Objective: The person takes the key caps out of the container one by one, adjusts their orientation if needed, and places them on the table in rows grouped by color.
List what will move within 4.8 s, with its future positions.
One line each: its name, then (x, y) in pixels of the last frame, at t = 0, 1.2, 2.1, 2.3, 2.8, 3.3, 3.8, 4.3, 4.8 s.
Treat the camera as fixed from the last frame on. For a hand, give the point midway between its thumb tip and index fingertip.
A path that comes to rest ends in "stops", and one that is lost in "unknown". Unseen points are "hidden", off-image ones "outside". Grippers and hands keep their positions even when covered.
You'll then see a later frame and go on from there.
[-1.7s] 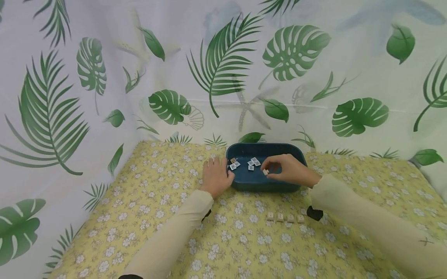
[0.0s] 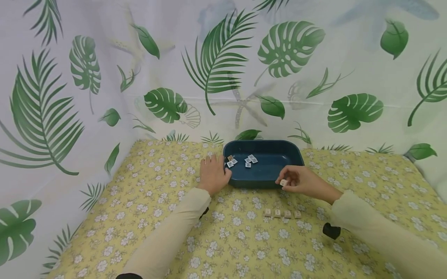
beige keycap: (284, 182) (307, 213) stops
right hand: (283, 181) (306, 209) (306, 209) (307, 208) (307, 170) (266, 140) (241, 151) (236, 160) (242, 159)

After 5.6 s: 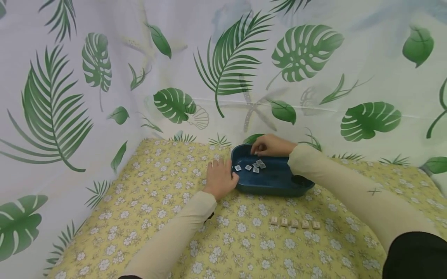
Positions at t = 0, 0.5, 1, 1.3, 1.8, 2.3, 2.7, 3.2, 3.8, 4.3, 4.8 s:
beige keycap: (256, 152) (270, 164) (291, 180) (303, 188) (326, 212) (327, 224) stops
right hand: (258, 153) (271, 165) (290, 181) (305, 187) (323, 207) (323, 221) (324, 220) (324, 220) (316, 171) (271, 149) (265, 163)

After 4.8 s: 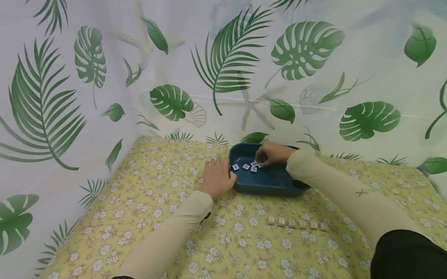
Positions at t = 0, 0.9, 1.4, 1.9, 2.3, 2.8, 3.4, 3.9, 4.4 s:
white keycap: (260, 164) (263, 164) (269, 158) (290, 183) (298, 208) (292, 230) (286, 239) (275, 233) (272, 232)
right hand: (263, 162) (264, 163) (270, 160) (290, 184) (295, 207) (292, 225) (286, 237) (276, 230) (274, 228)

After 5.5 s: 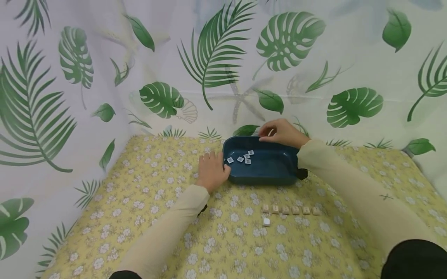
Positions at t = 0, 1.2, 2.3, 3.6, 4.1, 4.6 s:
white keycap: (251, 152) (250, 154) (258, 156) (291, 192) (289, 216) (279, 222)
right hand: (263, 139) (254, 155) (262, 157) (292, 189) (292, 212) (282, 217)

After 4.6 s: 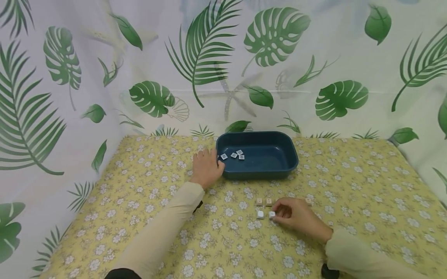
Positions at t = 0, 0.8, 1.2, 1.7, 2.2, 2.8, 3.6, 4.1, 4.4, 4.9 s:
white keycap: (240, 152) (240, 152) (240, 152) (240, 152) (240, 152) (240, 154) (241, 150) (248, 148) (255, 166) (272, 181)
right hand: (275, 210) (273, 211) (275, 209) (274, 165) (247, 139) (245, 150) (244, 150) (250, 150) (256, 167) (272, 179)

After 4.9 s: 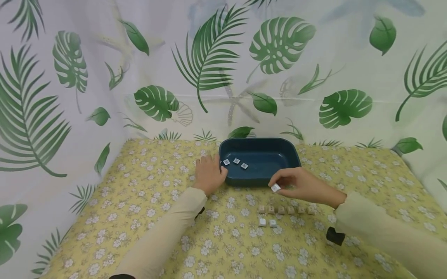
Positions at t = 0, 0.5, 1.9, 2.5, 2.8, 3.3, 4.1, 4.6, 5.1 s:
white keycap: (275, 188) (287, 198) (284, 222) stops
white keycap: (244, 166) (244, 166) (244, 166) (244, 166) (244, 166) (244, 166) (244, 166) (246, 157) (254, 158)
right hand: (275, 185) (285, 195) (285, 218) (290, 202) (285, 166) (254, 141) (248, 164) (251, 158) (257, 160)

